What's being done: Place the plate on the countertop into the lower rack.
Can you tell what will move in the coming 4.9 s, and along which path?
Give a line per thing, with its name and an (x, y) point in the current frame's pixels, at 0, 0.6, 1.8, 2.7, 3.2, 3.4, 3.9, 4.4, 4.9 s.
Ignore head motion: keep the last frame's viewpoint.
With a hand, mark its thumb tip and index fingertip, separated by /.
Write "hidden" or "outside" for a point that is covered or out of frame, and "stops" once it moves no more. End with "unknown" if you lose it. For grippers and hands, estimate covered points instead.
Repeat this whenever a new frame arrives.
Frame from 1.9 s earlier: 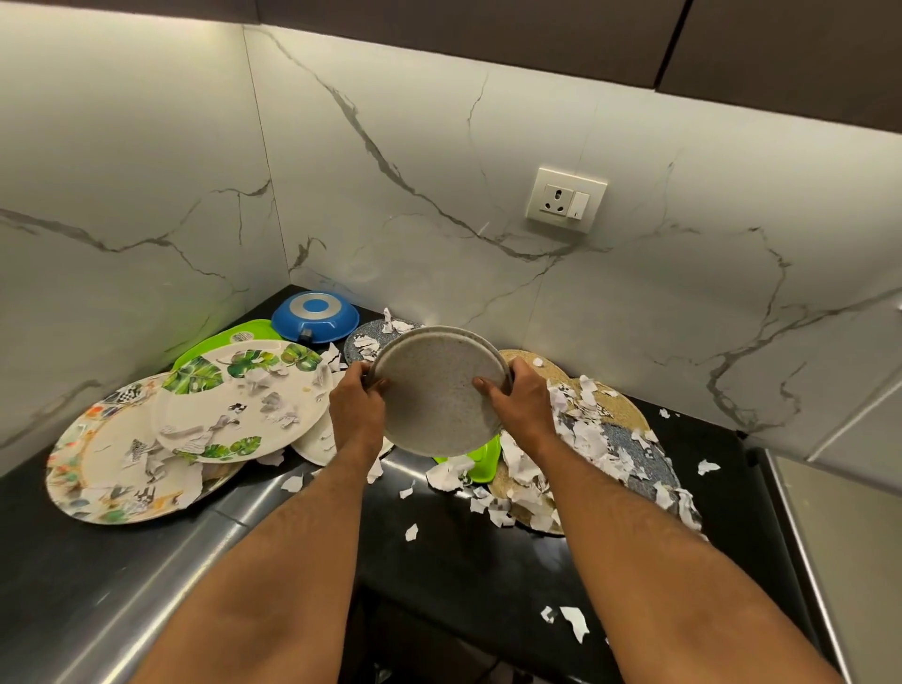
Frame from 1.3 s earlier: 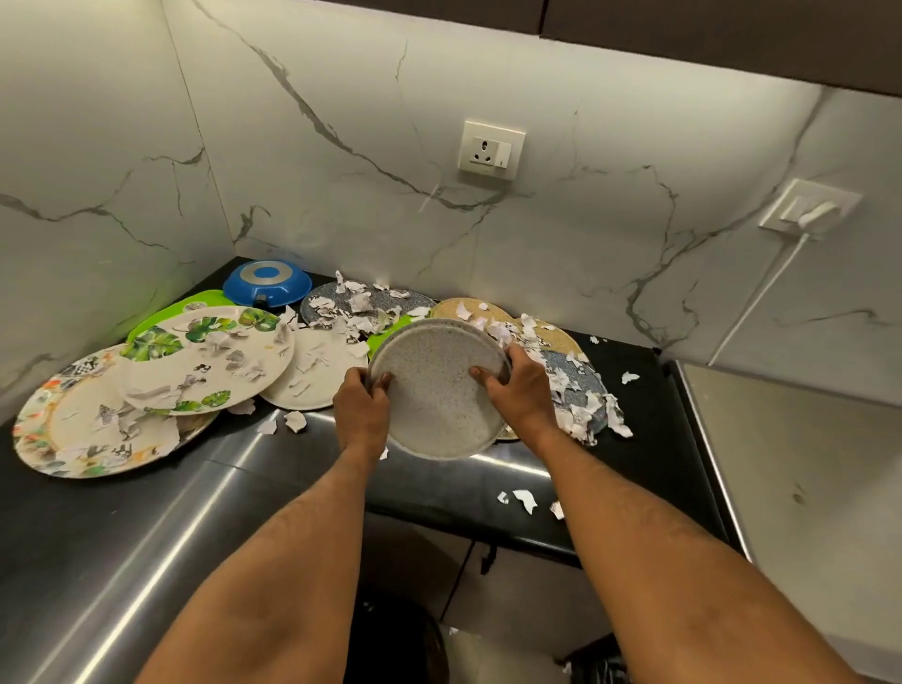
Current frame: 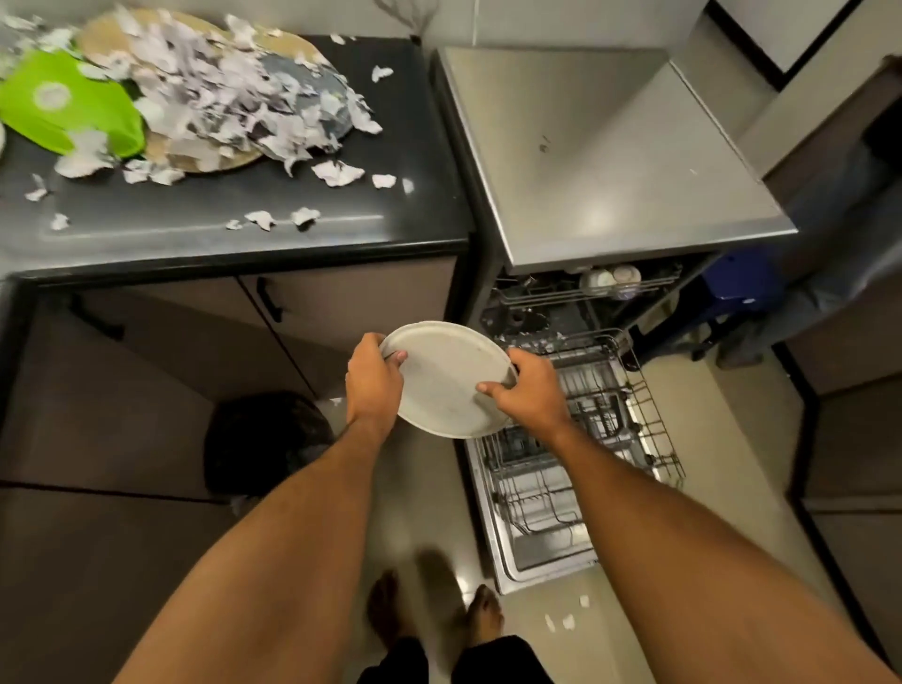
light grey speckled plate: (447, 379) (545, 417) (684, 442) (671, 446) stops
left hand: (399, 350)/(390, 347) (520, 393)/(518, 378) (672, 421)/(685, 402) (663, 433)/(664, 408) (637, 449)/(635, 428) (611, 446)/(609, 422) (500, 379)/(482, 343) (246, 272)/(190, 226) (77, 164)/(15, 127)
right hand: (480, 391)/(499, 378) (572, 434)/(577, 429) (703, 467)/(705, 464) (688, 469)/(698, 469) (674, 488)/(694, 486) (648, 475)/(667, 465) (539, 393)/(560, 360) (324, 257)/(340, 197) (148, 137)/(147, 79)

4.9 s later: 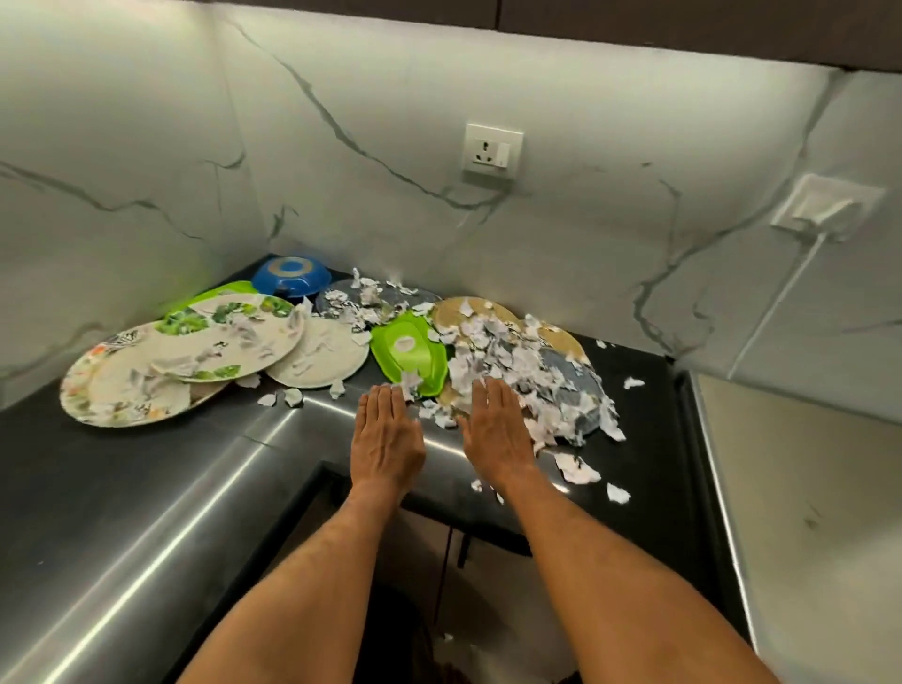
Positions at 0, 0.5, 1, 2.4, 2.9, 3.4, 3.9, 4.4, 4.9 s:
green plastic dish with sticker: (409, 351) (409, 351) (401, 358) (606, 656) outside outside outside outside outside
left hand: (412, 427)/(393, 393) (405, 366)/(391, 361) (401, 355)/(398, 360) (561, 652)/(569, 666) outside outside outside outside outside
right hand: (462, 420)/(480, 384) (431, 359)/(439, 345) (424, 353)/(436, 337) outside/(662, 676) outside outside outside outside outside

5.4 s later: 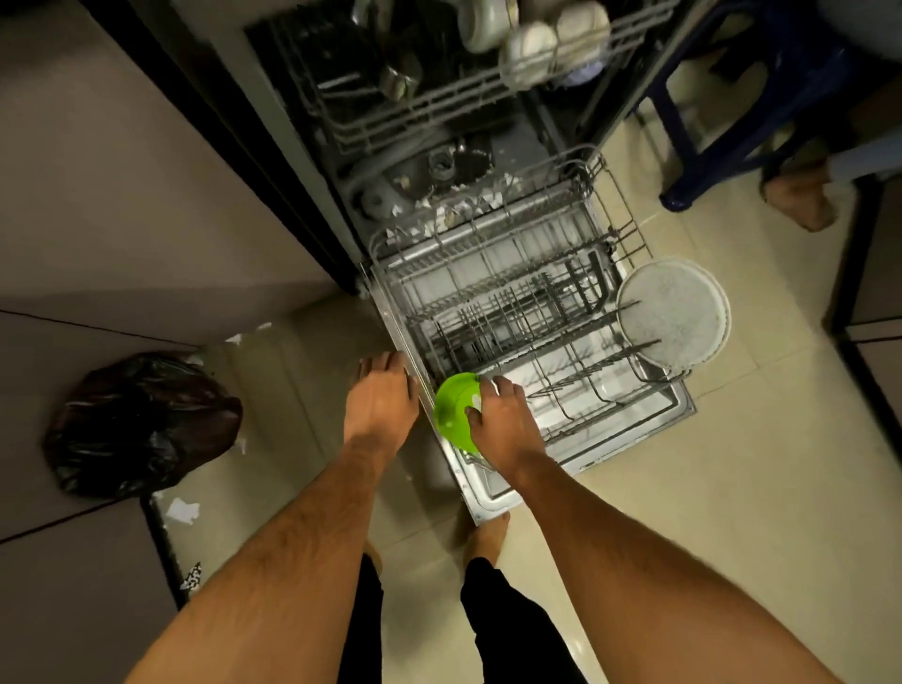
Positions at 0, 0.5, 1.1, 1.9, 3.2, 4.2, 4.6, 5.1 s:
dark grey speckled plate: outside outside outside outside hidden hidden outside (495, 345)
left hand: (410, 375)/(397, 358) (7, 251)/outside unknown
right hand: (471, 405)/(487, 378) (164, 255)/(200, 162) outside outside unknown

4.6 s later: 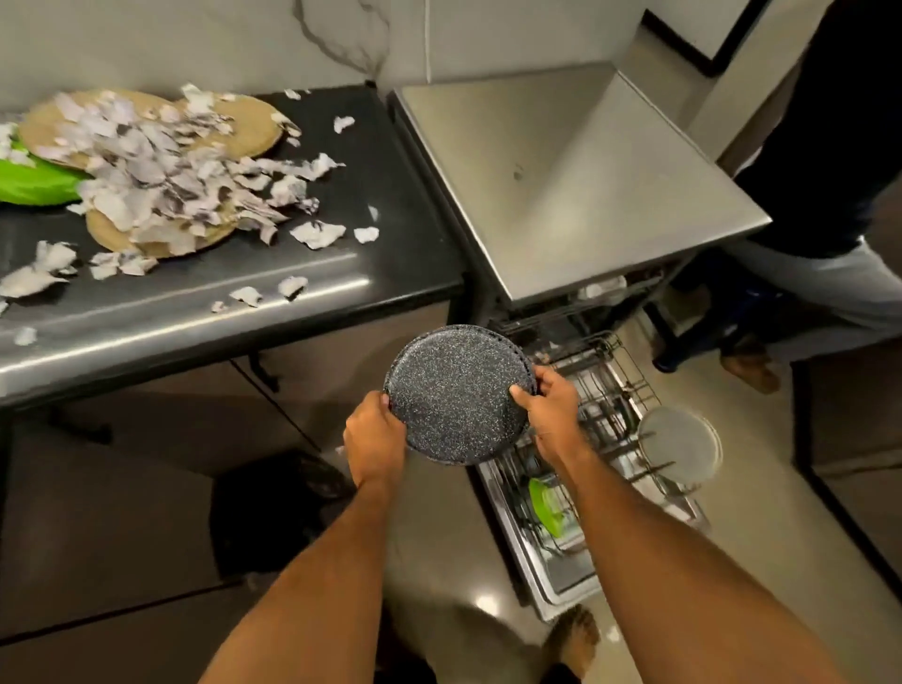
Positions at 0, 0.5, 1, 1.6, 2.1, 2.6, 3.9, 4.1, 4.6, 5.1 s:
dark grey speckled plate: (459, 394) (609, 442) (705, 446) (717, 437) (703, 442) (708, 440) (692, 451) stops
left hand: (380, 401)/(386, 412) (535, 427)/(540, 432) (654, 419)/(655, 406) (680, 407)/(676, 397) (674, 416)/(668, 407) (671, 426)/(663, 416) (419, 394)/(388, 363) (316, 353)/(274, 320) (121, 266)/(52, 230) (165, 145)/(119, 114)
right hand: (511, 394)/(517, 369) (632, 469)/(635, 457) (710, 482)/(713, 475) (717, 475)/(719, 467) (700, 474)/(702, 468) (704, 470)/(718, 469) (483, 380)/(498, 336) (403, 336)/(420, 287) (209, 229)/(217, 168) (207, 120)/(211, 80)

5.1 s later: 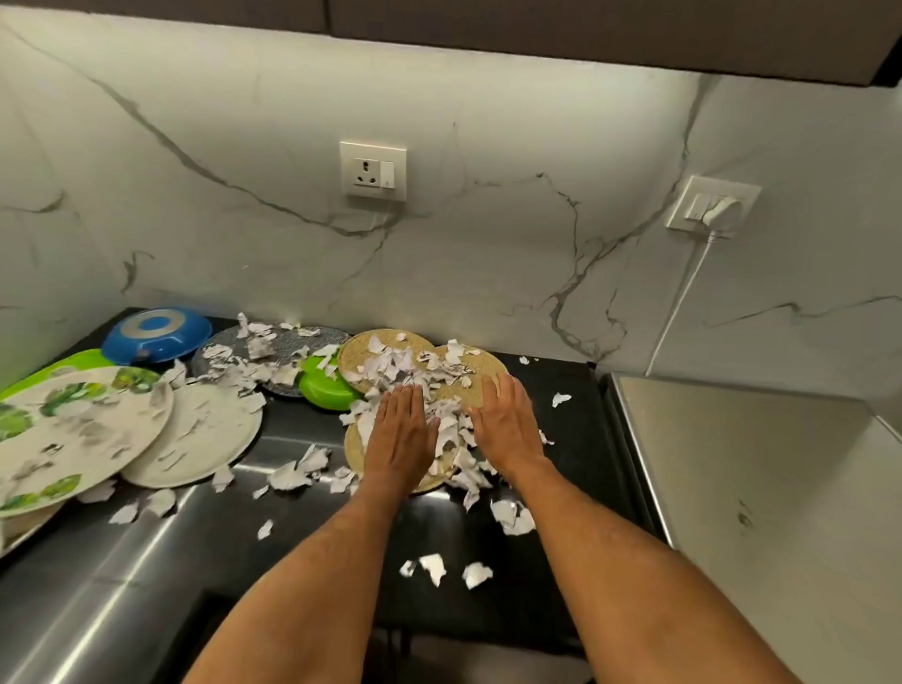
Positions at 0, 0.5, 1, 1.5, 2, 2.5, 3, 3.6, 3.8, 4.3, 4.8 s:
tan speckled plate: (465, 378) (465, 378) (469, 375) (486, 360) (513, 333) (485, 414) (502, 620) outside outside outside outside
left hand: (435, 422)/(414, 390) (469, 393)/(453, 373) (471, 390)/(455, 370) (474, 381)/(453, 370) (478, 383)/(460, 371) (412, 415)/(414, 407) (412, 607)/(420, 600) outside outside outside outside
right hand: (472, 410)/(487, 381) (488, 390)/(493, 387) (494, 378)/(511, 372) (520, 345)/(522, 342) (550, 345)/(553, 337) (551, 434)/(556, 420) (567, 653)/(578, 640) outside outside outside outside

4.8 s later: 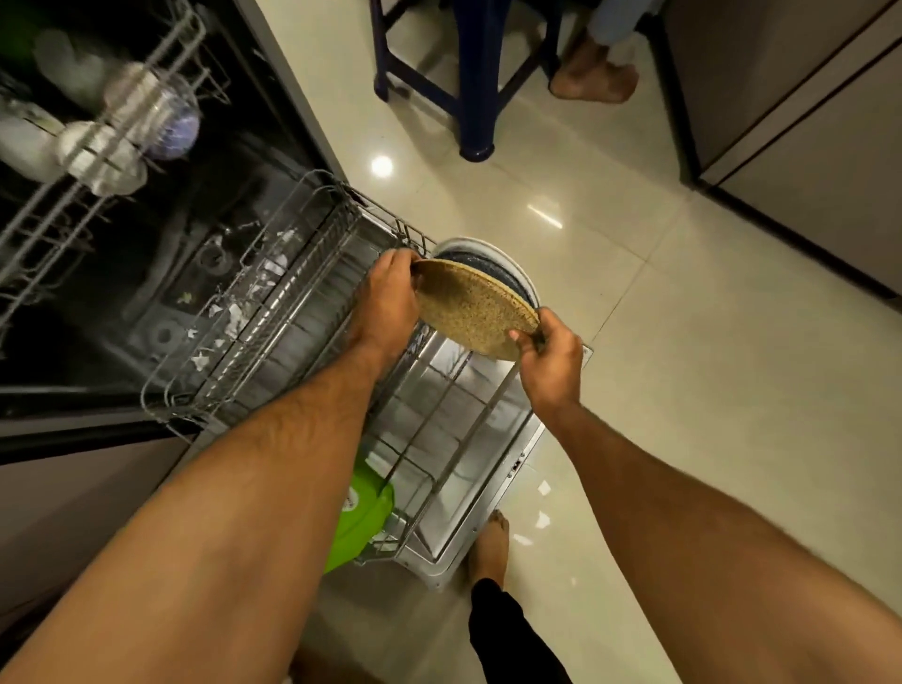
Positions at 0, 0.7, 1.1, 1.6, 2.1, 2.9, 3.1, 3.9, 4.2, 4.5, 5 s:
tan speckled plate: (475, 307) (465, 328) (463, 326) (458, 333) (458, 333) hidden hidden hidden hidden hidden hidden
left hand: (406, 280)/(418, 260) (429, 292)/(425, 272) (422, 311)/(418, 290) (224, 418)/(183, 374) unknown
right hand: (516, 334)/(521, 331) (496, 337)/(501, 316) (494, 348)/(510, 316) (306, 427)/(326, 360) outside unknown

